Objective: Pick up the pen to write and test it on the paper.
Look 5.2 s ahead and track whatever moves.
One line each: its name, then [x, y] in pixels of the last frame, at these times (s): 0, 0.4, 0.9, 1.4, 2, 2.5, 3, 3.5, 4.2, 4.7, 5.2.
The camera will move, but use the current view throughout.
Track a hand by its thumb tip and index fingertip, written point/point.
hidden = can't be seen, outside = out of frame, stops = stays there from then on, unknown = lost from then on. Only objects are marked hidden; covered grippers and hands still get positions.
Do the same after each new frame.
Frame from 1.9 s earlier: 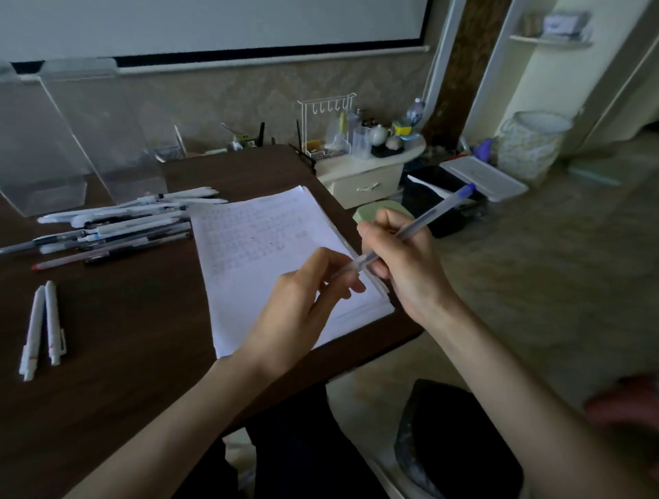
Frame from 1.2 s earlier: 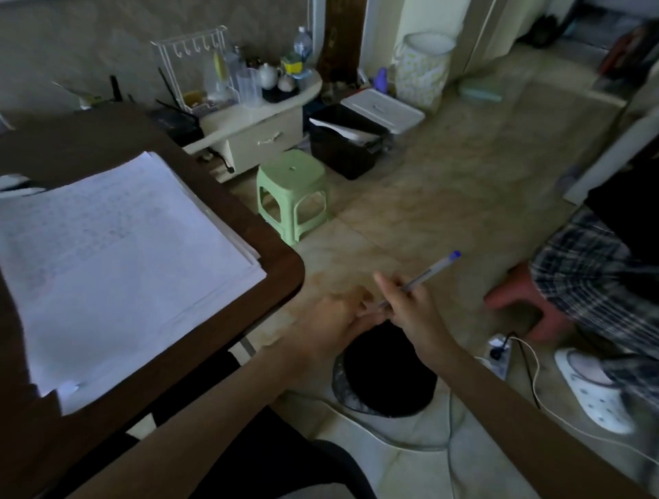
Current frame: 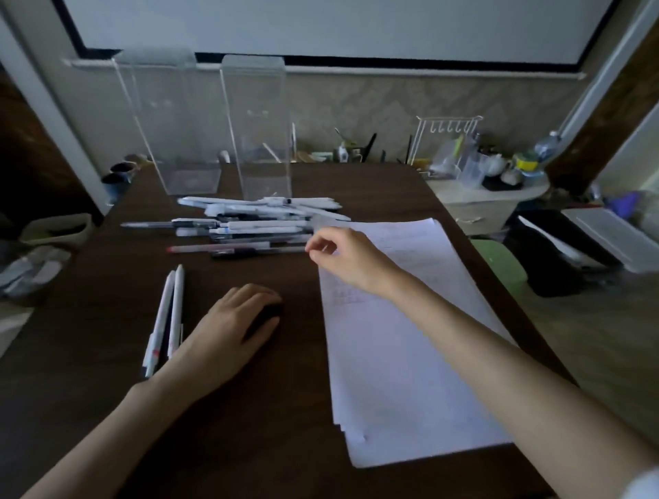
clear pen with black grip and black end: [257, 251] [244, 249] [350, 284] [400, 258] [402, 271] [401, 270] [399, 271] [409, 276] [381, 287] [234, 243] [190, 282]
left hand: [280, 318]/[286, 300] [270, 304]/[277, 280] [318, 303]/[313, 297] [344, 306]/[321, 283] [355, 363]/[352, 320] [356, 362]/[351, 319] [356, 363]/[351, 320] [322, 310]/[320, 292] [330, 327]/[332, 314] [209, 277]/[205, 272] [184, 316]/[155, 287]
right hand: [312, 249]/[308, 252] [277, 241]/[279, 240] [324, 290]/[334, 286] [374, 259]/[351, 262] [355, 281]/[377, 293] [359, 284]/[380, 291] [355, 285]/[376, 293] [365, 247]/[356, 268] [330, 277]/[366, 301] [292, 240]/[290, 234] [250, 245]/[257, 242]

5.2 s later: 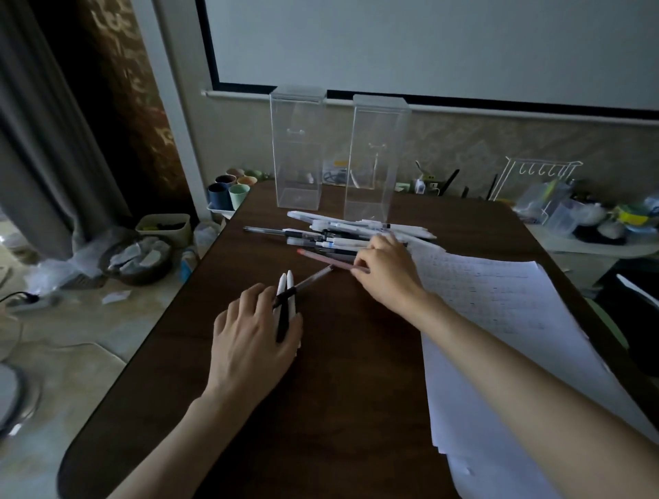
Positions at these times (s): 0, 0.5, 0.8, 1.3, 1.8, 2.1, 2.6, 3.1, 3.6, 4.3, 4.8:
clear pen with red end: [332, 261] [501, 285] [505, 292] [502, 309] [537, 313] [527, 313] [521, 316] [542, 316] [532, 317] outside outside
left hand: [299, 314]/[275, 285] [361, 321]/[340, 298] [469, 328]/[442, 329] [467, 323]/[446, 328] [496, 386]/[473, 341] [489, 391]/[466, 349] [437, 344]/[443, 322] [453, 328]/[433, 321] [486, 349]/[465, 355] outside outside
right hand: [352, 261]/[356, 259] [463, 301]/[463, 306] [467, 307]/[461, 312] [469, 310]/[463, 315] [478, 296]/[482, 312] [471, 309]/[495, 325] [468, 315]/[494, 329] [492, 287]/[477, 308] [487, 288]/[492, 329] outside outside

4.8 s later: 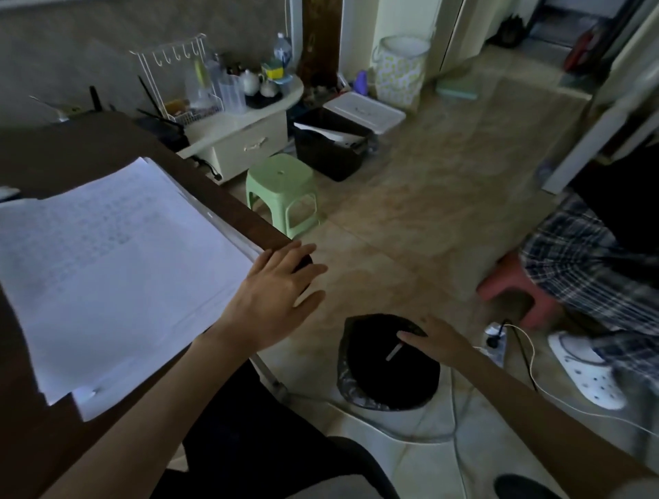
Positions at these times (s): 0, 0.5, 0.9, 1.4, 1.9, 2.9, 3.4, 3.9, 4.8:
frosted pen with black end: outside outside outside outside [17, 229] [34, 236] [98, 209] [104, 222] [103, 221]
left hand: [322, 291]/[321, 270] [114, 274]/[122, 254] outside outside outside outside/[14, 283] [83, 331]/[83, 294] [85, 318]/[76, 290] [85, 318]/[76, 290]
right hand: [394, 329]/[406, 330] [233, 219]/[226, 220] outside outside outside/[11, 248] [4, 265]/[14, 270] [42, 236]/[67, 239] [71, 252]/[93, 249] [78, 251]/[89, 248]

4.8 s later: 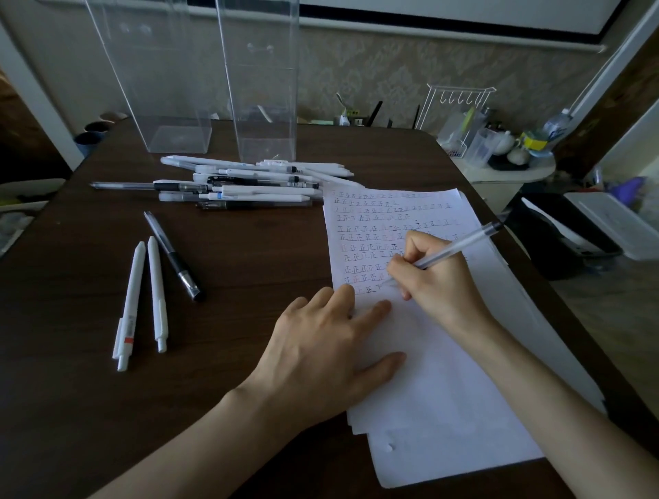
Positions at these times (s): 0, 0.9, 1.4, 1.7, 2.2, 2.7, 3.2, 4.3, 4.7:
frosted pen with black end: [445, 252] [472, 250] [458, 260] [437, 272] [323, 253] [180, 255] [142, 246] [145, 277] [145, 277]
white click pen with black label: [257, 197] [257, 197] [257, 197] [257, 197] [257, 197] [257, 197] [250, 177] [470, 243] [456, 250]
left hand: [402, 349]/[383, 300] [350, 283]/[346, 270] [368, 287]/[349, 271] [377, 301]/[360, 289] [311, 265]/[300, 278] [225, 279]/[212, 239] [158, 272]/[170, 235] [416, 398]/[445, 340] [414, 396]/[443, 339]
right hand: [393, 261]/[418, 270] [392, 235]/[416, 255] [408, 233]/[406, 264] [387, 245]/[399, 280] [384, 220]/[361, 234] [275, 192]/[267, 179] [262, 186]/[255, 184] [447, 206]/[415, 238] [401, 259]/[426, 268]

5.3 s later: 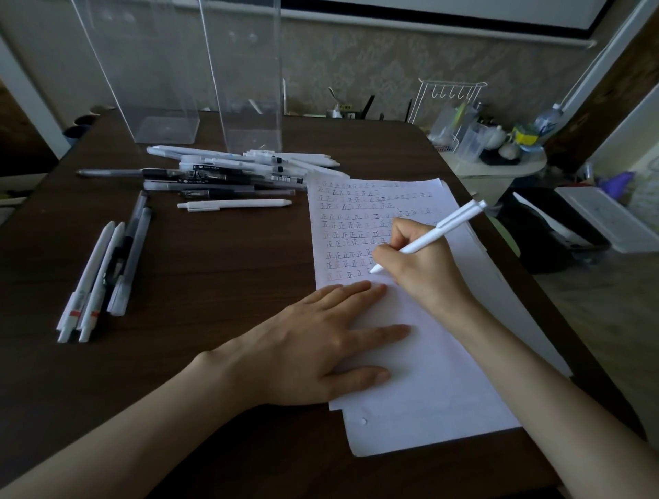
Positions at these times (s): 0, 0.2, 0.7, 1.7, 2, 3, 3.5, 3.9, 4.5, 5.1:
white click pen with black label: [429, 237] [429, 237] [427, 239] [355, 286] [362, 285] [143, 250] [127, 255] stops
white click pen with blue label: [235, 205] [235, 205] [235, 205] [235, 205] [235, 205] [211, 204] [289, 204] [441, 232] [456, 234] [442, 236]
left hand: [385, 370]/[411, 320] [384, 369]/[411, 319] [384, 369]/[411, 318] [364, 311]/[370, 287] [375, 364]/[377, 281] [189, 282]/[172, 249] [214, 297]/[209, 265] [379, 341]/[390, 306] [397, 363]/[424, 314] [395, 357]/[410, 303]
right hand: [379, 248]/[405, 254] [379, 246]/[404, 254] [376, 249]/[401, 256] [354, 252]/[337, 230] [355, 243]/[343, 220] [216, 204]/[216, 192] [259, 215]/[303, 217] [379, 235]/[409, 239] [385, 233]/[407, 244] [383, 239]/[410, 254]

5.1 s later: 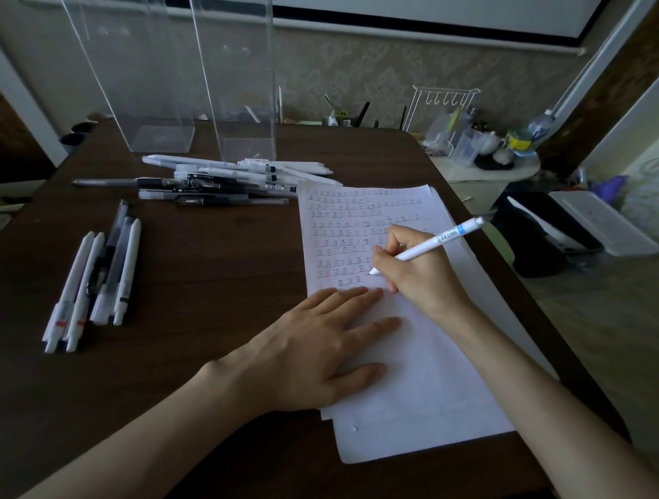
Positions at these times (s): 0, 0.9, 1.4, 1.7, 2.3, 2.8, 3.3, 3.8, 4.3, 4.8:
white click pen with blue label: [429, 245] [426, 249] [391, 269] [362, 276] [222, 255] [159, 254] [137, 248] [150, 262] stops
clear pen with black grip: [232, 201] [232, 201] [232, 201] [232, 201] [232, 201] [232, 201] [233, 207] [345, 243] [392, 265] [445, 239]
left hand: [385, 364]/[400, 310] [382, 363]/[397, 312] [382, 337]/[367, 268] [377, 343]/[376, 280] [255, 300]/[236, 262] [183, 290]/[175, 258] [176, 289]/[158, 259] [300, 257]/[289, 260] [355, 282]/[350, 277] [372, 290]/[344, 252]
right hand: [375, 246]/[401, 262] [370, 253]/[397, 267] [370, 251]/[362, 232] [353, 252]/[353, 227] [343, 268]/[335, 242] [280, 227]/[270, 219] [255, 198]/[258, 197] [360, 244]/[365, 241] [362, 267]/[360, 272] [417, 225]/[389, 236]

